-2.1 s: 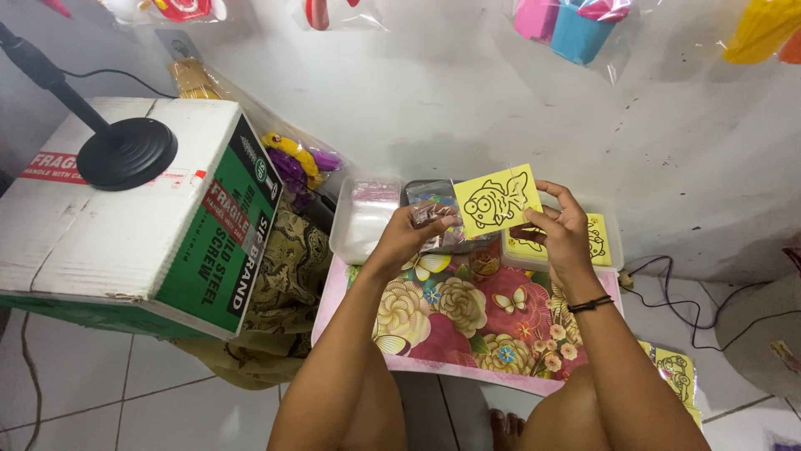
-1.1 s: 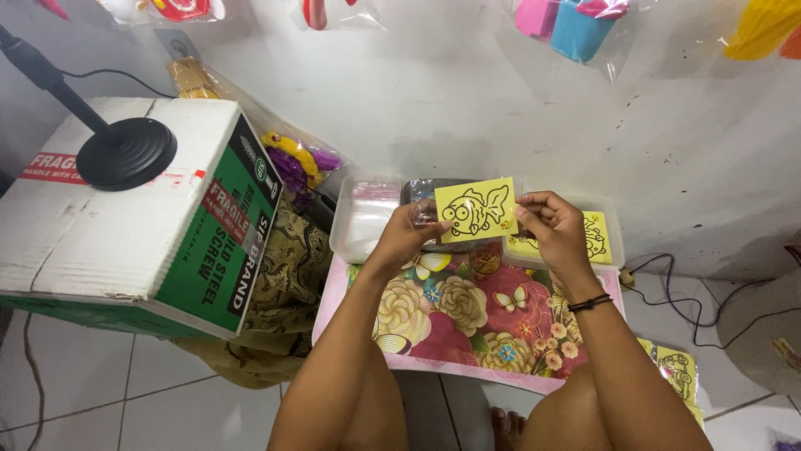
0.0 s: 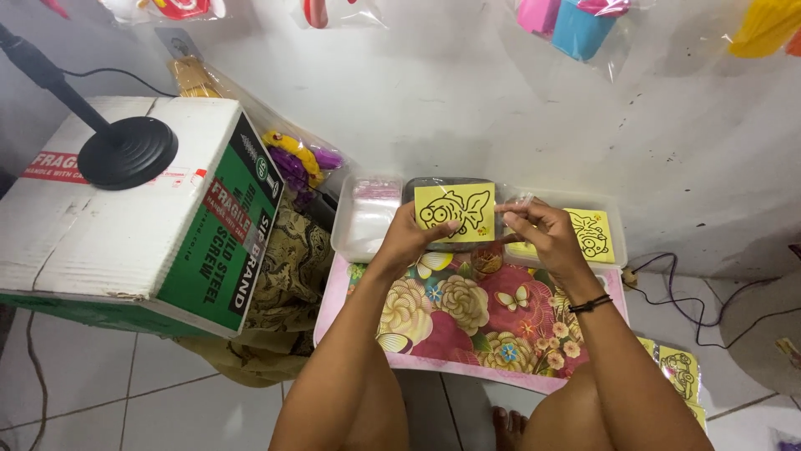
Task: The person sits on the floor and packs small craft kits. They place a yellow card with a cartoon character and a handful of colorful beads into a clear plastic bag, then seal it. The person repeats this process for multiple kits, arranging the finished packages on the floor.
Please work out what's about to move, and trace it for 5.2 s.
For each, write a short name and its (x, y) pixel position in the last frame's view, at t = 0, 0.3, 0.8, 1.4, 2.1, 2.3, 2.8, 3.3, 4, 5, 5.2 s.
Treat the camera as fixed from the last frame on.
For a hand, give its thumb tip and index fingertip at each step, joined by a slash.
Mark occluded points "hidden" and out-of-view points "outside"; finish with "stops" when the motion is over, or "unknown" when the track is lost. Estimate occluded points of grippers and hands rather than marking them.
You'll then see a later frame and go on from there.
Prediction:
yellow fish card: (454, 213) (453, 214) (440, 207) (451, 217) (467, 222) (465, 226) (466, 225) (429, 199) (423, 197) (426, 205) (433, 210)
clear plastic bag: (471, 212) (471, 212) (457, 207) (468, 217) (483, 225) (481, 227) (482, 227) (443, 196) (439, 193) (442, 203) (449, 208)
left hand: (456, 229)/(447, 214) (457, 228)/(449, 213) (442, 218)/(431, 207) (450, 227)/(441, 217) (461, 241)/(456, 229) (460, 242)/(456, 232) (455, 227)/(453, 230) (423, 201)/(422, 206) (418, 197)/(414, 206) (425, 205)/(420, 212) (429, 209)/(423, 213)
right hand: (510, 217)/(503, 210) (517, 209)/(507, 213) (540, 196)/(521, 213) (533, 222)/(505, 209) (496, 224)/(499, 232) (496, 224)/(501, 231) (499, 221)/(500, 223) (525, 198)/(514, 184) (467, 229)/(483, 242) (507, 207)/(504, 192) (517, 210)/(517, 205)

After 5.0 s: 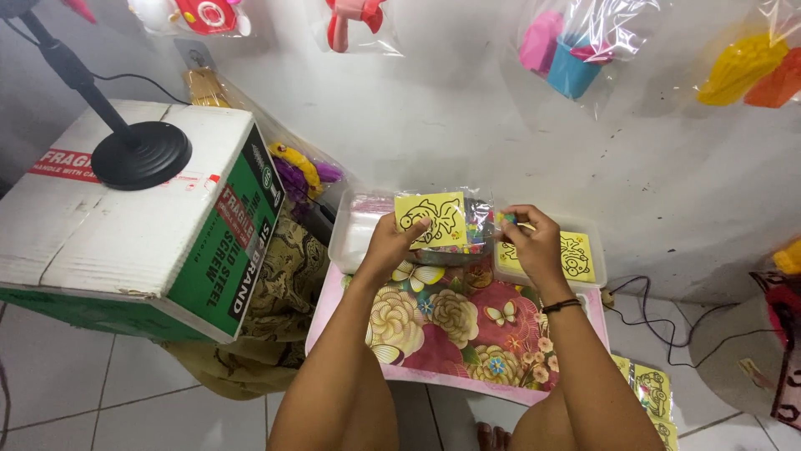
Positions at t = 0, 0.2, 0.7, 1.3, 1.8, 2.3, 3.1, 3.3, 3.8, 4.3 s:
yellow fish card: (431, 219) (436, 224) (445, 235) (442, 227) (448, 233) (461, 243) (466, 259) (466, 260) (471, 264) (474, 263)
clear plastic bag: (446, 218) (451, 223) (460, 235) (458, 227) (464, 235) (477, 246) (479, 260) (481, 262) (484, 266) (487, 264)
strip of colorful beads: (504, 220) (508, 224) (506, 235) (502, 238) (504, 240) (491, 238) (478, 249) (482, 252) (474, 249) (468, 242)
left hand: (430, 219)/(424, 225) (433, 224)/(426, 227) (440, 233)/(433, 235) (437, 222)/(432, 226) (442, 233)/(437, 236) (455, 243)/(452, 244) (465, 247)/(462, 251) (465, 249)/(462, 251) (466, 253)/(463, 257) (469, 254)/(467, 260)
right hand: (506, 225)/(503, 210) (516, 227)/(515, 223) (514, 232)/(510, 232) (515, 236)/(512, 234) (517, 239)/(512, 235) (499, 239)/(514, 233) (495, 249)/(492, 257) (499, 265)/(499, 263) (493, 257)/(493, 256) (488, 256)/(488, 255)

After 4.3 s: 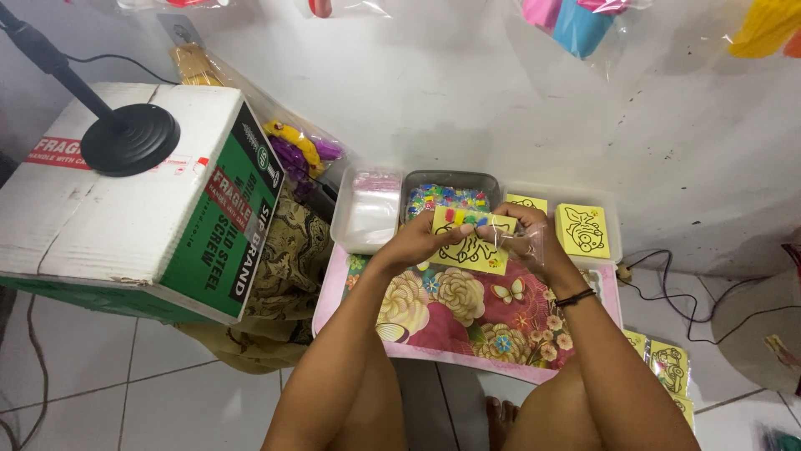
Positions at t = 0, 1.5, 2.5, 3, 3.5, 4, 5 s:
yellow fish card: (473, 239) (473, 238) (454, 199) (450, 199) (452, 205) stops
clear plastic bag: (487, 241) (486, 238) (470, 192) (467, 194) (466, 200) stops
strip of colorful beads: (467, 218) (460, 216) (430, 188) stops
left hand: (468, 230)/(466, 236) (468, 231)/(465, 236) (441, 194)/(447, 197) (437, 193)/(441, 197) (442, 198)/(442, 204) stops
right hand: (488, 231)/(488, 231) (485, 220)/(496, 229) (535, 189)/(514, 204) (499, 229)/(499, 239) (504, 267)/(491, 251) (492, 271)/(474, 256) (498, 275)/(485, 260)

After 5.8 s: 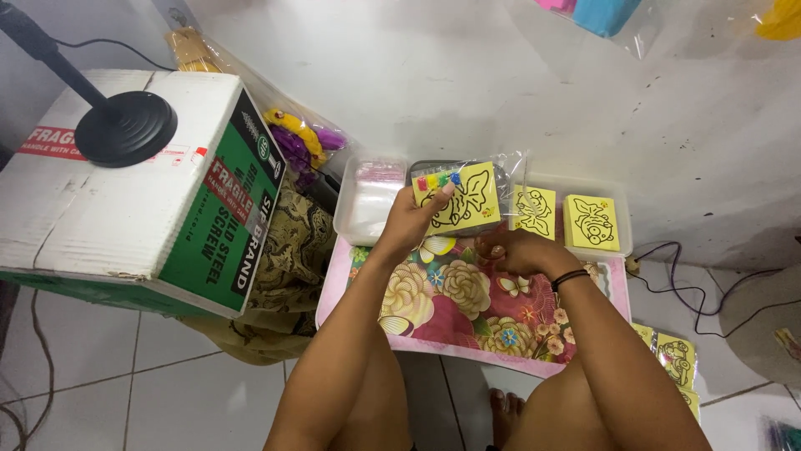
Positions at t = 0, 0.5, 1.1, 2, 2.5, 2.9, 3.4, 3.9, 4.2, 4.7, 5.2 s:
right hand: (498, 267)/(485, 257) (497, 268)/(487, 254) (496, 262)/(487, 249) (452, 266)/(452, 263) (449, 268)/(446, 268) (449, 273)/(445, 271) (447, 282)/(448, 282) (453, 288)/(452, 284) (458, 281)/(458, 280) (458, 286)/(454, 287) (494, 253)/(485, 252)

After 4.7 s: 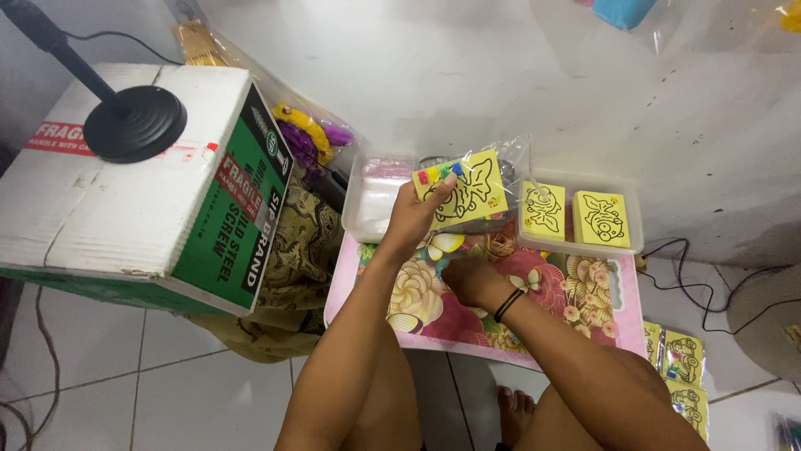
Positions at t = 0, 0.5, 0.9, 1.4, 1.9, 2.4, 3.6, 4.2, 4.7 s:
yellow fish card: (459, 190) (460, 188) (461, 192) (468, 205) (482, 213) (479, 215) (479, 211) (479, 213) (477, 202)
clear plastic bag: (474, 184) (474, 183) (477, 187) (487, 202) (501, 213) (497, 214) (496, 211) (496, 212) (492, 199)
strip of colorful beads: (441, 173) (439, 172) (439, 175) (452, 183) (465, 191) (463, 192) (463, 189) (464, 190) (458, 183)
thin wooden stick: hidden hidden (555, 189) (536, 201) (517, 208) (506, 207) (505, 207) (503, 211) hidden
left hand: (452, 182)/(451, 189) (450, 180)/(450, 187) (450, 180)/(450, 186) (462, 193)/(459, 197) (480, 205)/(472, 205) (481, 218)/(468, 208) (483, 214)/(471, 205) (483, 215)/(470, 207) (482, 206)/(468, 200)
right hand: (464, 284)/(460, 284) (503, 250)/(493, 250) (549, 190)/(555, 183) (535, 202)/(535, 190) (517, 217)/(516, 203) (520, 214)/(519, 204) (528, 209)/(515, 206) (519, 218)/(504, 211) (571, 178)/(548, 174)

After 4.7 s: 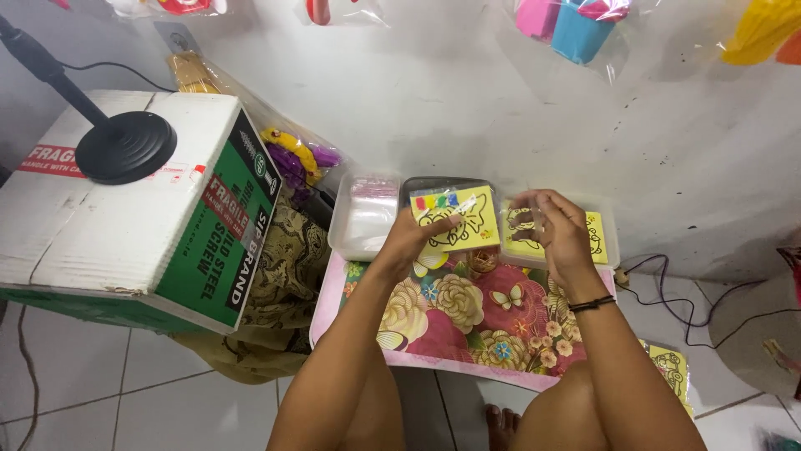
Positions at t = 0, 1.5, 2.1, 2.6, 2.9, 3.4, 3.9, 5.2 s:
yellow fish card: (456, 219) (466, 216) (460, 221) (467, 223) (485, 223) (491, 222) (487, 228) (473, 242)
clear plastic bag: (469, 217) (465, 201) (460, 203) (469, 208) (489, 207) (494, 206) (488, 213) (473, 233)
strip of colorful beads: (437, 202) (449, 226) (443, 226) (449, 229) (466, 230) (475, 233) (466, 241) (454, 248)
left hand: (459, 223)/(447, 217) (455, 232)/(448, 216) (467, 225)/(443, 216) (479, 234)/(445, 217) (462, 241)/(459, 228) (461, 252)/(466, 238) (458, 239)/(459, 215) (445, 217)/(446, 210)
right hand: (543, 195)/(522, 192) (489, 239)/(486, 220) (486, 246)/(484, 229) (483, 241)/(483, 224) (504, 220)/(515, 206) (508, 218)/(514, 203) (511, 226)/(513, 211) (502, 228)/(496, 213)

